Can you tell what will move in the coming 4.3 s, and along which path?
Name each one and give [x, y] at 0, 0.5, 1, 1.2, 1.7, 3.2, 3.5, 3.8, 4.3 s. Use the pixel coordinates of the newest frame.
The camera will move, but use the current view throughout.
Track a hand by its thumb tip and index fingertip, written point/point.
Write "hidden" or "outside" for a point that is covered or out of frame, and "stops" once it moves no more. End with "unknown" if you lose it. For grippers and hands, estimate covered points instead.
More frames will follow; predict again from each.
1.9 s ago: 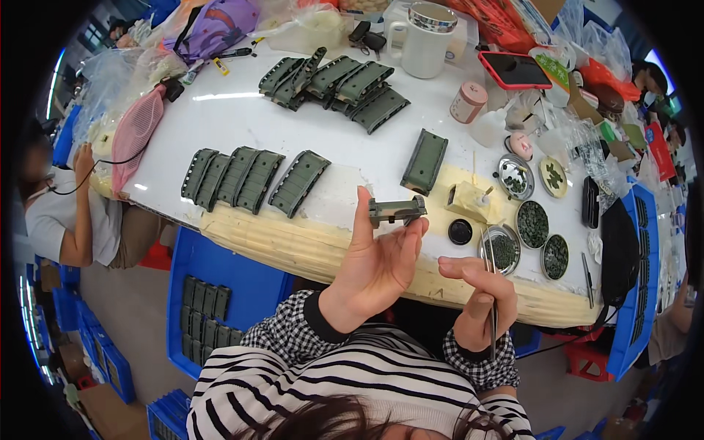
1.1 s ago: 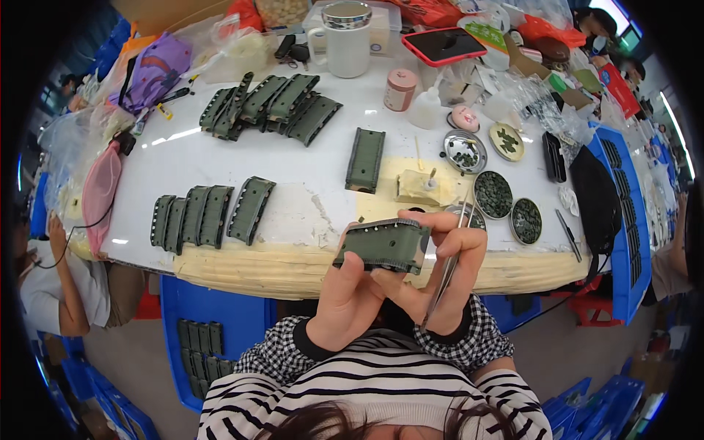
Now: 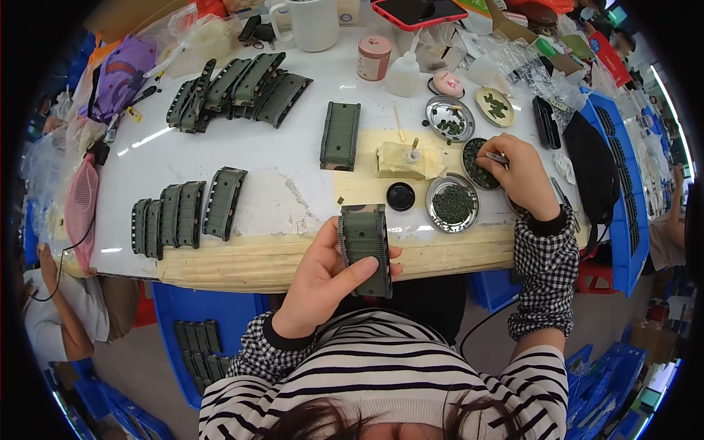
metal tweezers: [496, 158] [505, 157] [490, 164] [489, 166] [508, 166] [442, 268] [428, 270] [427, 271] [434, 275]
right hand: [487, 161]/[489, 156] [489, 158]/[491, 152] [478, 165]/[480, 157] [481, 165]/[481, 157] [497, 159]/[499, 151] [406, 228]/[408, 216] [403, 227]/[401, 210] [405, 227]/[402, 211] [402, 237]/[396, 217]

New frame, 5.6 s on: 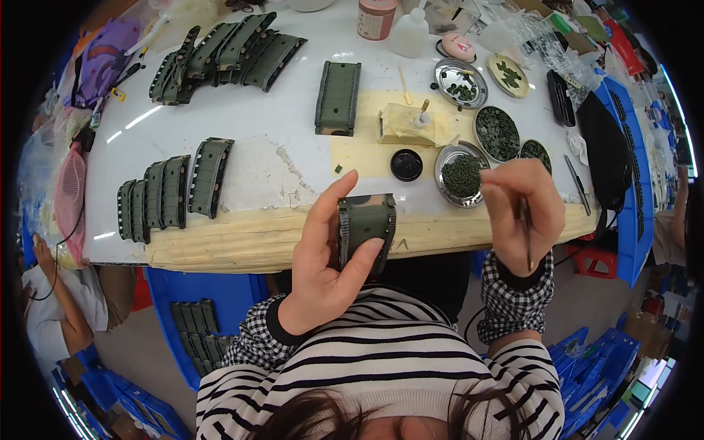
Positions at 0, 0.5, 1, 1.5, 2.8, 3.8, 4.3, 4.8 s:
green camouflage model tank hull: [365, 231] [361, 226] [354, 224] [374, 223] [307, 200] [357, 221] [363, 218] [373, 225]
metal tweezers: [526, 229] [556, 174] [556, 168] [515, 276] [419, 264] [434, 278] [461, 244] [424, 270]
tiny green model wheel: hidden hidden hidden hidden hidden [379, 196] [398, 200] [376, 195]
left hand: [374, 243]/[348, 172] [374, 231]/[347, 165] [360, 226]/[306, 157] [373, 220]/[394, 215] [320, 185]/[333, 188] [368, 208]/[379, 215] [367, 221]/[348, 162] [370, 232]/[362, 164]
right hand: [485, 184]/[494, 172] [539, 170]/[543, 166] [557, 170]/[556, 158] [456, 216]/[457, 199] [408, 227]/[390, 204] [395, 221]/[385, 198] [403, 213]/[409, 196] [396, 209]/[393, 189]

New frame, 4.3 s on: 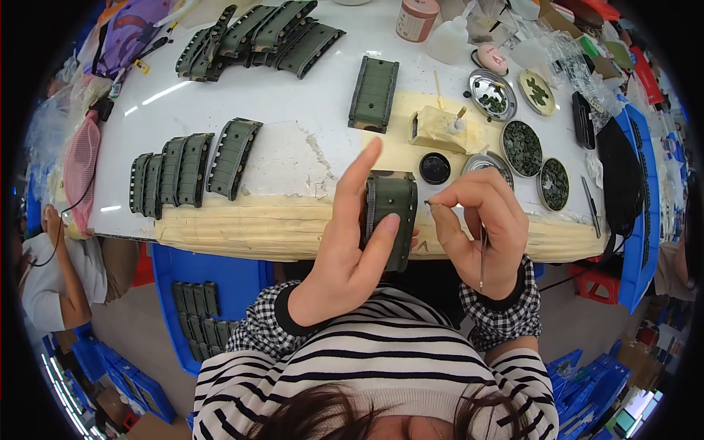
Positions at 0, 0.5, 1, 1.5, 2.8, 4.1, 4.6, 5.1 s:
green camouflage model tank hull: [389, 217] [399, 225] [398, 220] [409, 229] [401, 224] [388, 240] [389, 241] [387, 210]
metal tweezers: [483, 251] [446, 273] [436, 280] [454, 273] [524, 245] [527, 205] [526, 205] [490, 161]
thin glue applicator stick: [460, 114] [460, 114] [460, 114] [460, 114] [460, 114] [447, 179] [446, 180] [465, 121]
tiny green model wheel: [427, 202] [406, 195] hidden hidden hidden hidden hidden hidden
left hand: [393, 219]/[380, 159] [393, 230]/[396, 163] [395, 234]/[395, 161] [401, 242]/[407, 171] [394, 239]/[392, 170] [367, 187]/[421, 187] [364, 189]/[422, 186] [385, 210]/[374, 147]
right hand: [429, 215]/[439, 199] [423, 211]/[426, 190] [422, 225]/[420, 192] [444, 226]/[430, 196] [479, 194]/[484, 177] [479, 169]/[464, 160] [480, 167]/[468, 158] [475, 126]/[482, 119]

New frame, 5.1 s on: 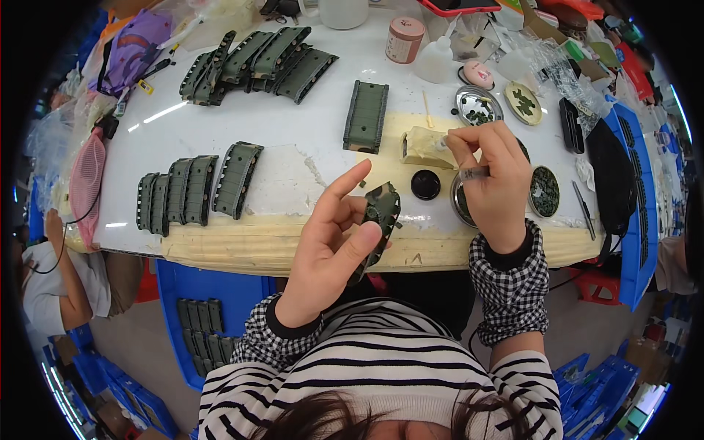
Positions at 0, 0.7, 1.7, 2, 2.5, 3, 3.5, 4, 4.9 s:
green camouflage model tank hull: [377, 225] [376, 235] [375, 221] [382, 227] [384, 229] [278, 192] [266, 184] stops
green camouflage model tank hull: [365, 115] [365, 115] [365, 115] [365, 115] [365, 115] [365, 115] [365, 115] [364, 116] [351, 221]
metal tweezers: [473, 174] [491, 225] [470, 173] [463, 288] [439, 294] [496, 257] [524, 260] [554, 256] [509, 197]
thin glue applicator stick: [447, 139] [419, 198] [448, 138] stops
left hand: [375, 226]/[364, 168] [398, 246]/[370, 184] [344, 220]/[388, 190] [357, 231]/[388, 200] [380, 245]/[393, 201] [301, 202]/[267, 162] [299, 156]/[278, 123] [377, 112]/[355, 50] [358, 225]/[361, 196]
right hand: [457, 142]/[463, 135] [443, 188]/[435, 188] [454, 142]/[453, 129] [416, 229]/[411, 200] [418, 244]/[399, 214] [453, 220]/[457, 199] [486, 216]/[490, 204] [600, 278]/[532, 220] [475, 189]/[478, 187]

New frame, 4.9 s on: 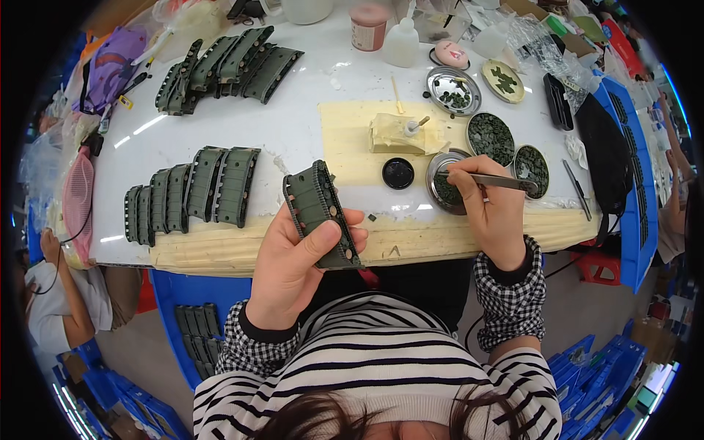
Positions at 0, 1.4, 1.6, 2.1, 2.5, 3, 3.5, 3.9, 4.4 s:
green camouflage model tank hull: [322, 217] [372, 225] [373, 226] [373, 226] [372, 227] [371, 229] [326, 219] [317, 218] [329, 214]
metal tweezers: [492, 180] [430, 293] [426, 294] [428, 293] [427, 293] [445, 275] [462, 183] [468, 189] [458, 234]
tiny green plastic part: hidden hidden hidden hidden hidden [372, 217] [397, 174] [398, 173] [371, 215]
left hand: [326, 221]/[331, 190] [361, 204]/[377, 225] [360, 203]/[378, 221] [360, 204]/[378, 221] [359, 204]/[376, 222] [354, 205]/[375, 189] [334, 219]/[337, 173] [317, 212]/[318, 177] [325, 205]/[328, 178]
right hand: [454, 174]/[458, 172] [385, 290]/[390, 248] [380, 285]/[387, 243] [383, 279]/[382, 245] [381, 279]/[380, 247] [400, 270]/[399, 236] [421, 175]/[419, 170] [430, 182]/[424, 176] [413, 232]/[398, 220]

